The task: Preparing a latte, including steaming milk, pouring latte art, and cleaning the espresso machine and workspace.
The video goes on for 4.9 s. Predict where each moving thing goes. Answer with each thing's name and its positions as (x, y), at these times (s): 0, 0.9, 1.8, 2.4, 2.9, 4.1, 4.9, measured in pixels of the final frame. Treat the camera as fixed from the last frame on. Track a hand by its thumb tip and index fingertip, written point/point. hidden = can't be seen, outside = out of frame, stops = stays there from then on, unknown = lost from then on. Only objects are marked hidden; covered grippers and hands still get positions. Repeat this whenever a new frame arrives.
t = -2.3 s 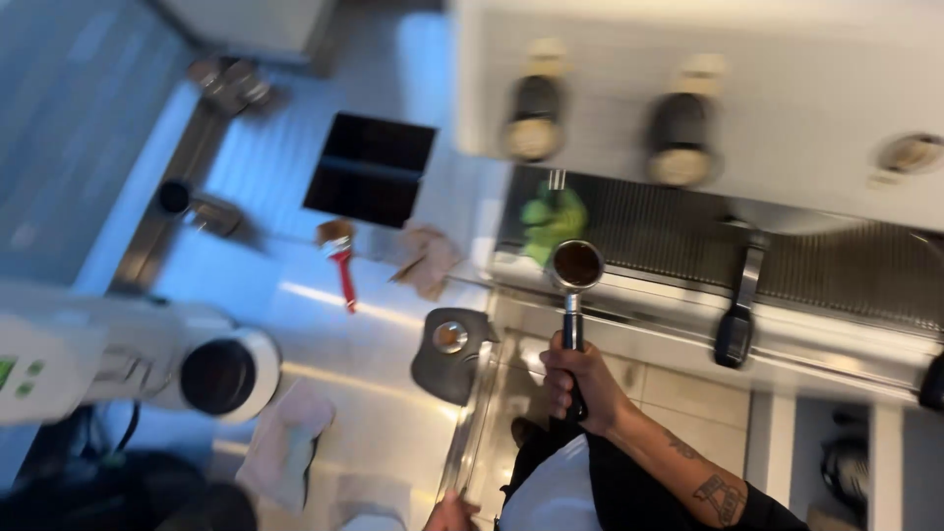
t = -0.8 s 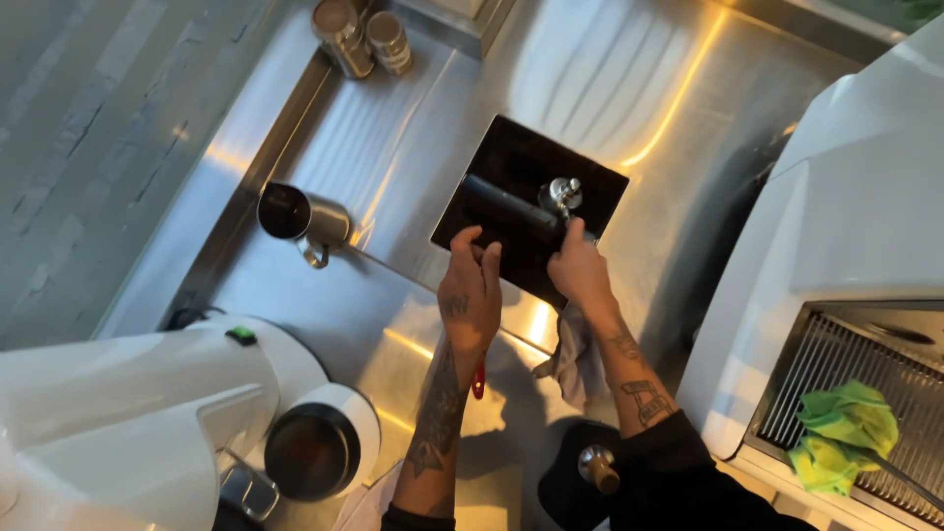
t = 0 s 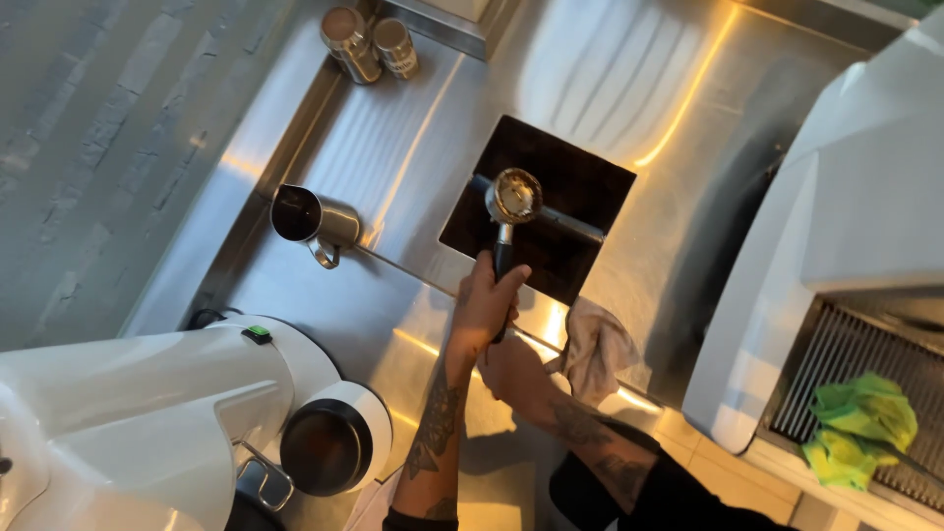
portafilter with black handle: (509, 218) (483, 228) (489, 245) (448, 241) (454, 249) (454, 247) (444, 236)
red-handled brush: hidden (521, 213) (519, 233) (486, 221) (495, 239) (481, 222) (494, 236)
left hand: (526, 266)/(507, 277) (491, 279)/(466, 277) (490, 273)/(467, 283) (448, 267)/(430, 283) (446, 277)/(427, 284) (453, 274)/(432, 284) (443, 263)/(422, 275)
right hand: (481, 362)/(497, 382) (548, 242)/(555, 242) (529, 254)/(534, 258) (516, 230)/(513, 225) (520, 234)/(521, 230) (498, 244)/(505, 255) (518, 250)/(524, 253)

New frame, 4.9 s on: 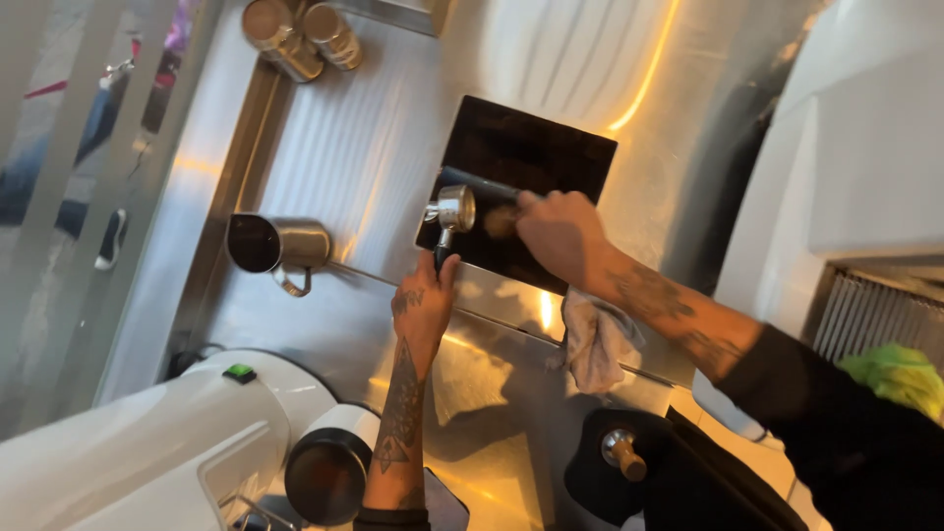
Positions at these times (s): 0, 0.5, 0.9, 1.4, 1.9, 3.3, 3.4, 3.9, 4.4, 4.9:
portafilter with black handle: (450, 224) (453, 235) (453, 239) (459, 239) (462, 231) (477, 247) (476, 243) (481, 226) (505, 240) (486, 269)
red-handled brush: (506, 221) (498, 214) (495, 237) (524, 221) (520, 219) (514, 399) stops
stained beige rag: (597, 342) (597, 342) (597, 342) (597, 342) (597, 342) (512, 231) (505, 221) (540, 178) (492, 181) (494, 233)
left hand: (455, 256)/(435, 271) (457, 269)/(439, 286) (456, 277)/(445, 298) (461, 271)/(442, 282) (464, 270)/(443, 277) (478, 278)/(478, 299) (482, 274)/(475, 295) (491, 267)/(470, 277) (497, 280)/(475, 290) (496, 287)/(488, 303)
right hand: (535, 226)/(542, 228) (534, 212)/(526, 207) (521, 240)/(516, 234) (516, 236)/(545, 227) (537, 224)/(550, 230) (528, 230)/(502, 211) (520, 227)/(505, 210) (551, 171)/(535, 171) (512, 166)/(511, 182) (499, 213)/(507, 182)

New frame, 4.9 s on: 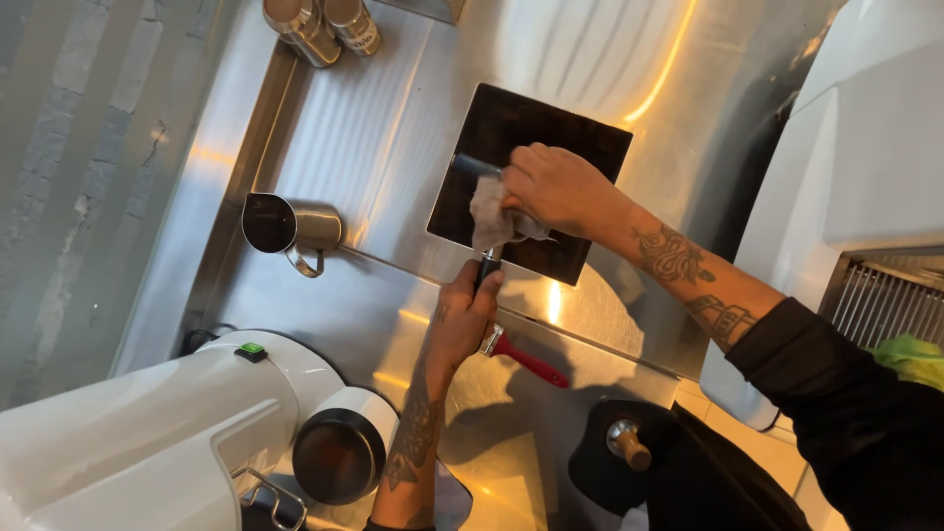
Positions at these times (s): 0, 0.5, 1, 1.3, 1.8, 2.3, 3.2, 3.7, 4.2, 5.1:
portafilter with black handle: (490, 257) (461, 218) (466, 233) (458, 239) (478, 256) (500, 235) hidden hidden outside outside
stained beige rag: (497, 215) (516, 203) (488, 203) (485, 194) (481, 224) (597, 295) (683, 305) stops
left hand: (499, 274)/(491, 291) (470, 259)/(465, 277) (481, 266)/(469, 276) (469, 282)/(467, 288) (476, 287)/(473, 307) (522, 273)/(534, 284) unknown
right hand: (503, 201)/(512, 172) (511, 220)/(517, 209) (494, 239)/(490, 238) (511, 214)/(496, 192) (490, 209)/(483, 197) (618, 310)/(623, 297) outside unknown

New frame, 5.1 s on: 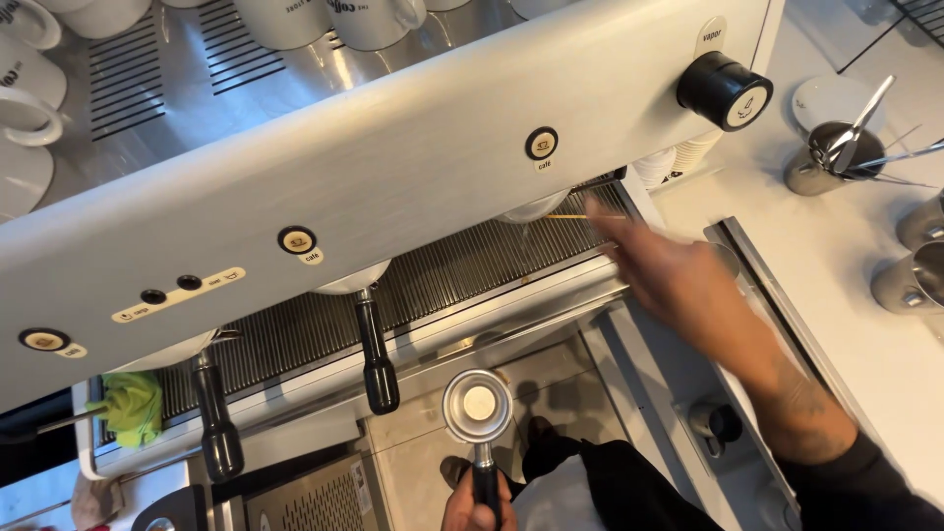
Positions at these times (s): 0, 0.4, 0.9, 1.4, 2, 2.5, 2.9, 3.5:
portafilter with black handle: (479, 428) (498, 403) (505, 409) (498, 381) (503, 296) (515, 240) (553, 252) (534, 249)
left hand: (480, 509)/(502, 492) (467, 486)/(526, 473) (537, 517)/(528, 455) (494, 496)/(490, 481) (496, 500)/(485, 484) (472, 508)/(459, 499) (473, 491)/(464, 480) (433, 483)/(426, 468)
right hand: (599, 266)/(589, 231) (535, 477)/(513, 463) (518, 494)/(488, 464) (511, 434)/(517, 435) (486, 349)/(491, 349) (491, 248)/(498, 253) (539, 274)/(546, 272) (500, 267)/(553, 281)

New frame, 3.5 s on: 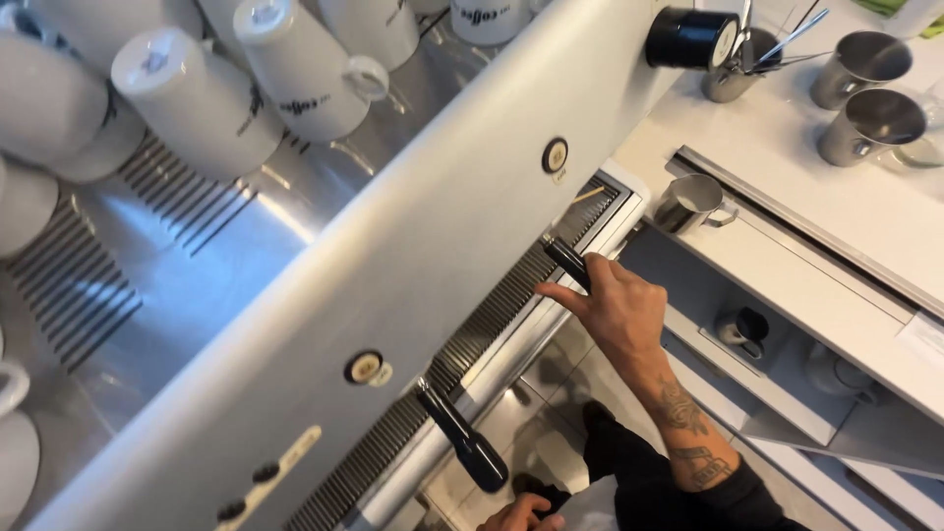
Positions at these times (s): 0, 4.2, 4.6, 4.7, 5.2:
portafilter with black handle: (562, 254) (629, 315) (629, 315) (629, 315) hidden
light grey fridge door: hidden (576, 373) (532, 498) (506, 492) (506, 492)
right hand: (540, 284)/(592, 274) (811, 488)/(821, 487) outside outside outside

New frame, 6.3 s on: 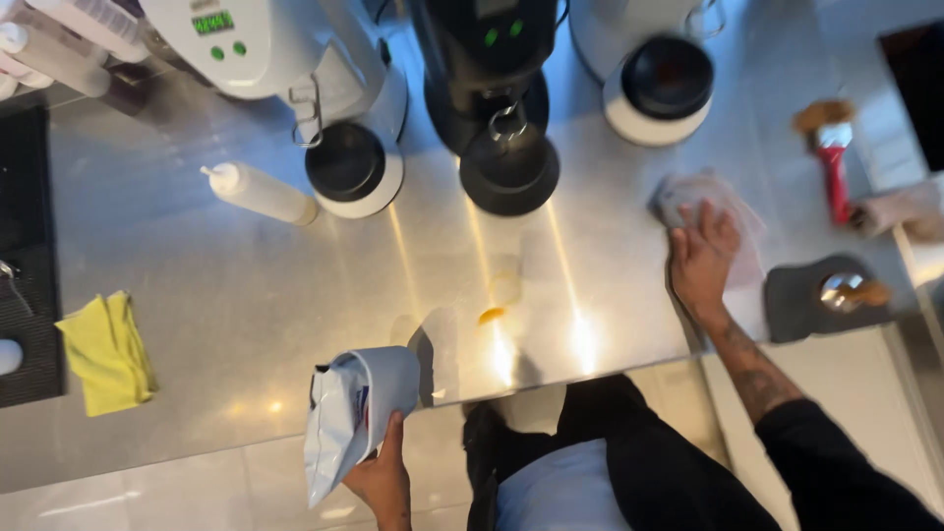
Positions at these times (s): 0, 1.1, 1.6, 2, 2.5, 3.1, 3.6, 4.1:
pink and grey cleaning cloth: (711, 221) (676, 206) (725, 255) (645, 227) (561, 214) (573, 218) (596, 234) (453, 253)
container holding a white bag: (358, 413) (347, 324) (202, 175) outside stops
white squeeze bottle: (261, 193) (261, 193) (261, 193) (261, 193) (325, 155) outside outside outside
left hand: (400, 417)/(371, 404) (375, 353)/(334, 337) (257, 199)/(208, 203) (261, 120)/(217, 117) (320, 128)/(286, 109) outside (233, 168)/(200, 159) (410, 268)/(433, 252)
right hand: (676, 231)/(684, 208) (645, 233)/(647, 209) (704, 251)/(728, 225) (631, 221)/(668, 209) (549, 221)/(581, 202) (562, 242)/(591, 232) (595, 249)/(615, 238) (553, 245)/(562, 239)

